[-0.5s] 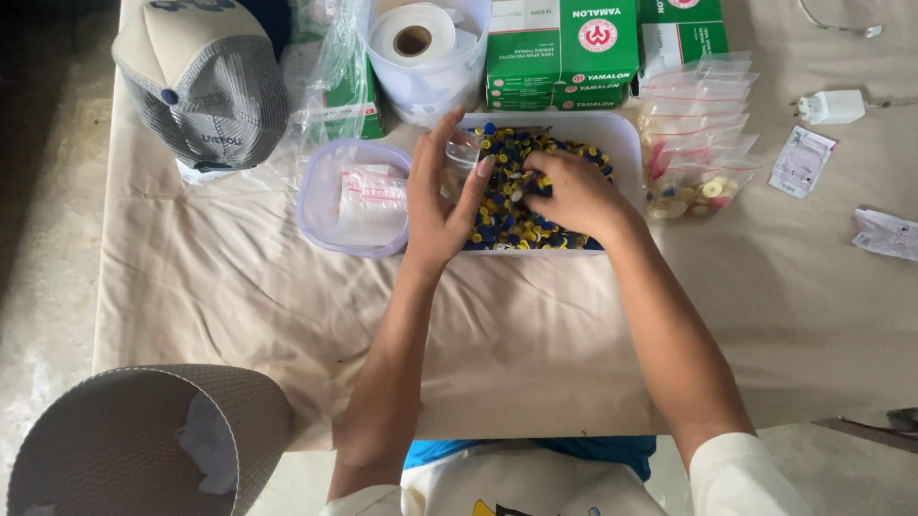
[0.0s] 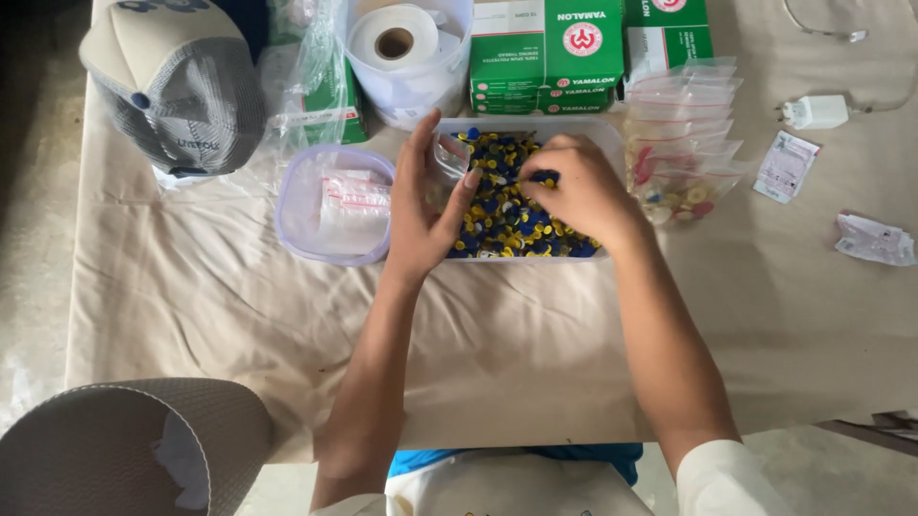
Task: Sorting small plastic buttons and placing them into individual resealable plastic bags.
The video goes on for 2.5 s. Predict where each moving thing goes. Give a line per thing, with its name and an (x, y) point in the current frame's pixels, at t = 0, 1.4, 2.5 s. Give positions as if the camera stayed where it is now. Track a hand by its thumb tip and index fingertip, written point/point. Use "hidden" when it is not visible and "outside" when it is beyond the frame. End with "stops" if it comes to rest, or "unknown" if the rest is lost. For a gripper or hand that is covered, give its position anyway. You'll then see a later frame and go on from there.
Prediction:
small clear resealable plastic bag: (449, 162) (483, 181) (467, 169)
left hand: (474, 172)/(436, 113) (506, 197)/(486, 132) (499, 189)/(467, 129)
right hand: (524, 183)/(520, 176) (557, 145)/(557, 139) (509, 214)/(519, 173)

